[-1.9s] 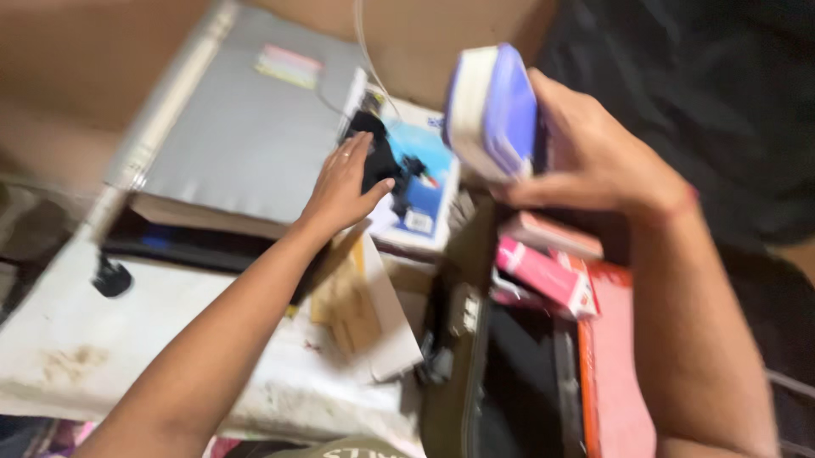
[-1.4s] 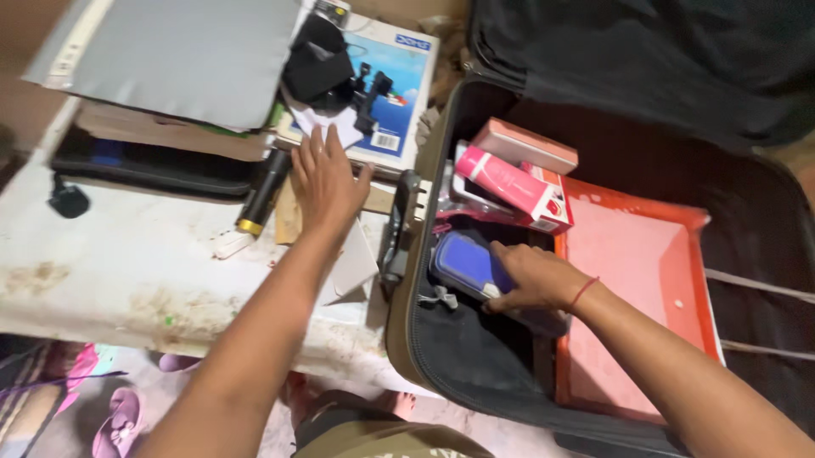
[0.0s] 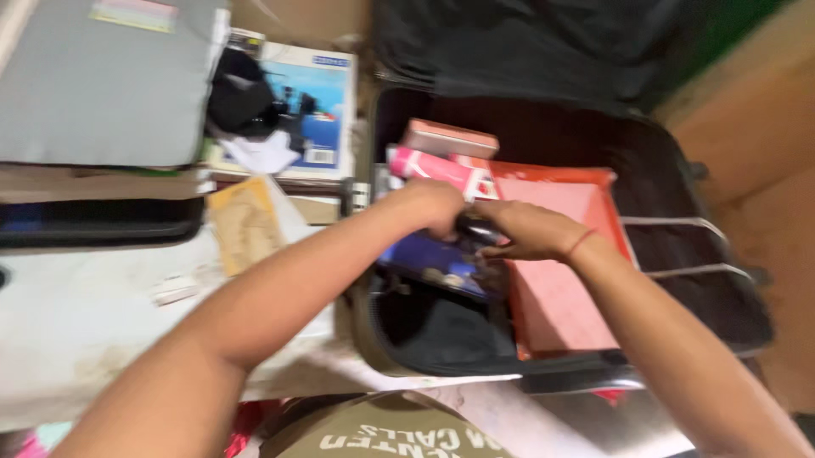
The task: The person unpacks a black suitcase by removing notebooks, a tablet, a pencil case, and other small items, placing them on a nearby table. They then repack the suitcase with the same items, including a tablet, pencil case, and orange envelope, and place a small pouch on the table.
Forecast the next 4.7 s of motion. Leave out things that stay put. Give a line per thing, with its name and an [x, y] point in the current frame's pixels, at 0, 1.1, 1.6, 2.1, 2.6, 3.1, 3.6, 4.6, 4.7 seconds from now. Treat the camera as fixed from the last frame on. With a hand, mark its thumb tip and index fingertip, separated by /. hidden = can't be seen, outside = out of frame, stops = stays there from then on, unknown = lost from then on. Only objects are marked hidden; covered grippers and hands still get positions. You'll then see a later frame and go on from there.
black bottle with gold cap: [474, 229] [435, 233] stops
pink plastic document folder: [563, 261] [581, 269] [603, 267] [594, 262] [707, 107] outside outside [99, 95] [103, 94]
left hand: [446, 241]/[445, 222] [511, 229]/[506, 216] [531, 182]/[510, 156] [529, 175]/[507, 151] [579, 183]/[559, 153] outside/[248, 18] outside [84, 72]/[42, 37] [81, 71]/[38, 36]
right hand: [481, 258]/[467, 219] [598, 251]/[611, 249] [622, 236]/[619, 233] [620, 227]/[632, 223] outside outside [166, 32]/outside [206, 94]/[208, 84] [208, 96]/[209, 84]

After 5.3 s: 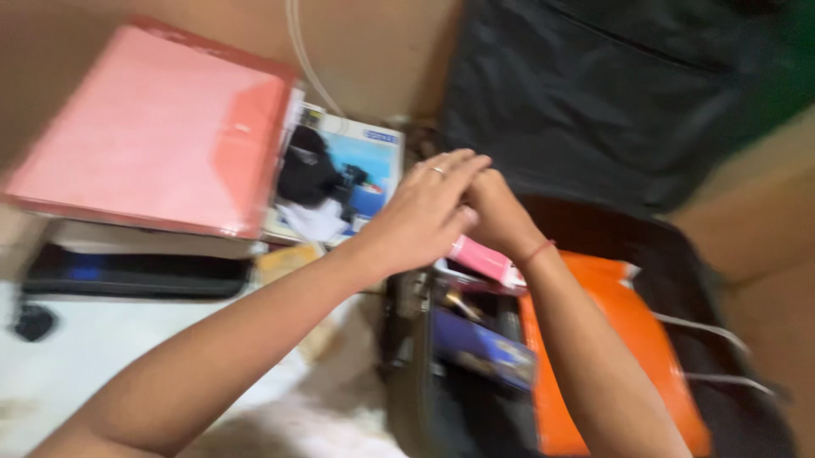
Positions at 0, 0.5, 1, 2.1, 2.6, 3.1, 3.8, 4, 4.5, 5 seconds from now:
large orange envelope: [605, 350] [617, 347] [597, 340] [650, 326] [729, 269] [759, 274] [746, 253] outside outside [111, 22]
left hand: [467, 223]/[471, 167] [551, 336]/[540, 301] [539, 330]/[527, 299] [625, 285]/[619, 278] [621, 228]/[617, 216] [658, 273]/[638, 256] [640, 269]/[623, 255] [687, 226]/[667, 211] outside/[403, 20] [44, 7]/[27, 70]
right hand: [450, 213]/[440, 193] [650, 306]/[660, 292] [602, 316]/[612, 324] [635, 282]/[615, 300] [734, 263]/[715, 246] [790, 284]/[786, 260] [716, 293]/[717, 274] [773, 252]/[777, 233] [701, 23]/[689, 15] [301, 26]/[302, 36]

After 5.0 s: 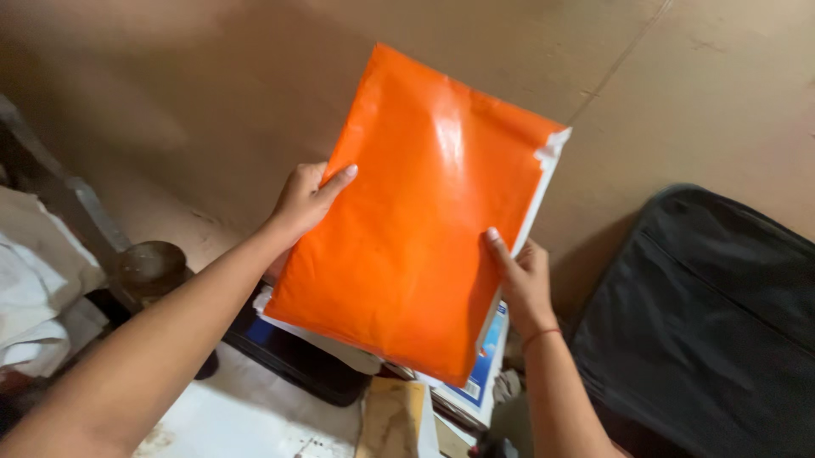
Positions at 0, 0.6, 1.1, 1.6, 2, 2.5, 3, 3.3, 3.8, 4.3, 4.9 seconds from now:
large orange envelope: [414, 216] [370, 266] [368, 271] [627, 399] outside outside outside outside outside stops
flat peach box: outside outside outside outside outside outside outside outside outside [605, 453] [628, 433]
left hand: [350, 171]/[315, 193] [344, 210]/[339, 213] [341, 218]/[311, 215] [534, 257]/[520, 251] outside outside outside outside [575, 447]/[580, 440] [578, 441]/[586, 425] [586, 450]/[598, 394]
right hand: [490, 237]/[483, 238] [426, 267]/[430, 288] [423, 255]/[423, 264] [673, 314]/[649, 300] outside outside outside outside outside/[599, 446] outside/[595, 442] [622, 450]/[641, 438]

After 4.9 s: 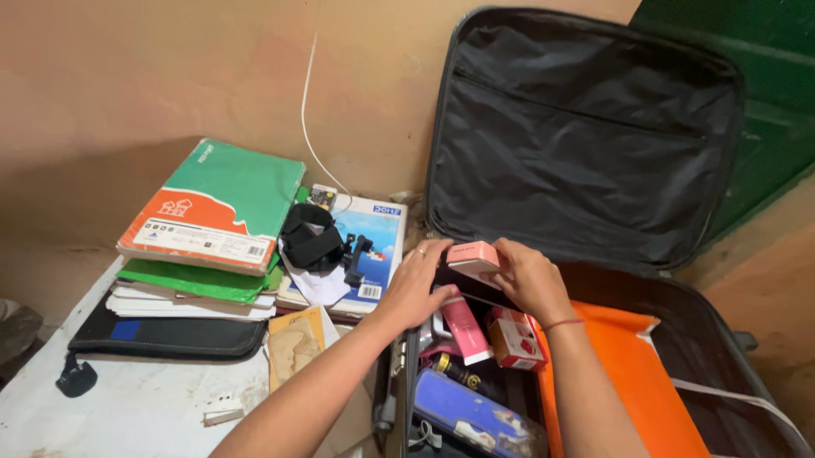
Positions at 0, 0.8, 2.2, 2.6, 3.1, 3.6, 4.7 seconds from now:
flat peach box: [475, 258] [353, 240] [356, 211] [350, 201] [349, 192] stops
small red and white box: [516, 338] [516, 338] [516, 338] [516, 338] [516, 338] [504, 335] [371, 221]
left hand: [455, 290]/[447, 240] [327, 261]/[336, 207] unknown
right hand: [491, 274]/[501, 257] [381, 276]/[346, 205] [362, 235]/[363, 197] [366, 202]/[357, 184] [449, 237]/[451, 228] [502, 372]/[496, 300] [373, 260]/[386, 179]

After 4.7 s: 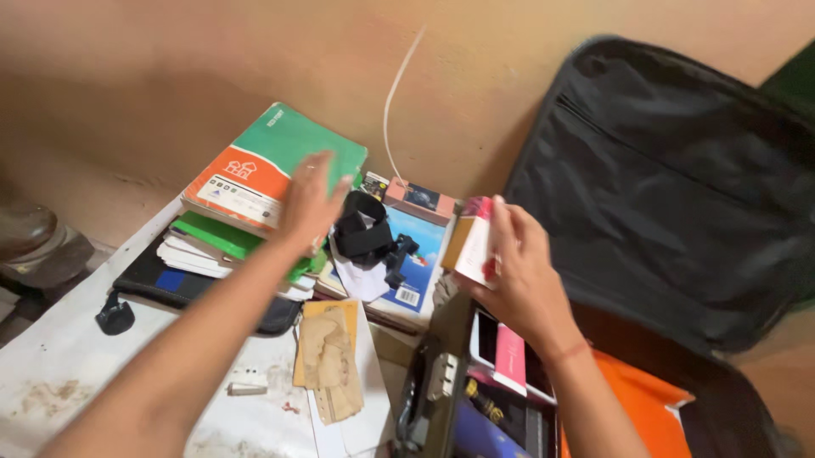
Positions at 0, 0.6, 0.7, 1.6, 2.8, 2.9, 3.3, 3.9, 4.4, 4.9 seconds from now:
purple pencil case: [490, 436] [490, 436] [490, 436] [490, 436] [493, 433] [513, 435] [649, 353] [636, 322] [568, 342] [567, 356]
small red and white box: [472, 242] [447, 210] [445, 210] [459, 191] stops
left hand: [348, 176]/[332, 150] [313, 195]/[281, 161] [312, 194]/[282, 160] [345, 185]/[308, 149] [491, 378]/[511, 343] [503, 372]/[511, 345] [588, 313]/[573, 286] [575, 295]/[569, 288] [554, 337]/[546, 344] [540, 336]/[525, 327]
right hand: [457, 280]/[500, 201] [444, 237]/[457, 188] [443, 236]/[453, 189] [528, 233]/[536, 214] outside/[500, 445] outside/[514, 446] [638, 385]/[646, 339] [642, 323]/[611, 312] [572, 344]/[565, 339] [582, 355]/[558, 342]

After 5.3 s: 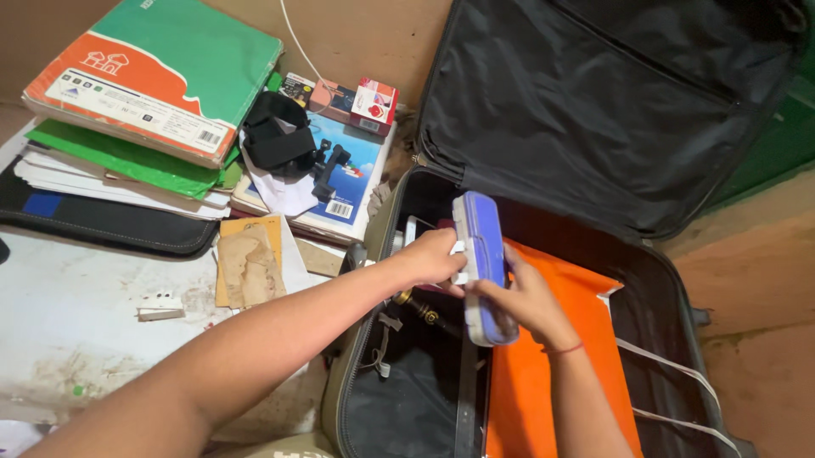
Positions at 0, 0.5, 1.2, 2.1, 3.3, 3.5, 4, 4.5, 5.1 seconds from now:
purple pencil case: [484, 268] [500, 265] [489, 267] [476, 300] [467, 359] [458, 376] [473, 423] [472, 389] [477, 388]
pink cosmetic tube: [440, 255] [440, 255] [440, 255] [440, 255] [459, 275] [460, 271] [470, 277] [473, 270] [475, 264]
left hand: [462, 259]/[458, 260] [459, 253]/[468, 250] [488, 254]/[470, 245] [472, 269]/[484, 249] [472, 245]/[475, 248] [473, 248]/[476, 247] [471, 254]/[471, 257] [462, 254]/[461, 256] [436, 309]/[432, 303]
right hand: [475, 288]/[482, 252] [555, 265]/[523, 266] [466, 293]/[490, 226] [485, 286]/[512, 263] [499, 366]/[505, 323] [460, 373]/[451, 278] [502, 431]/[501, 410] [460, 397]/[479, 337] [455, 352]/[469, 318]

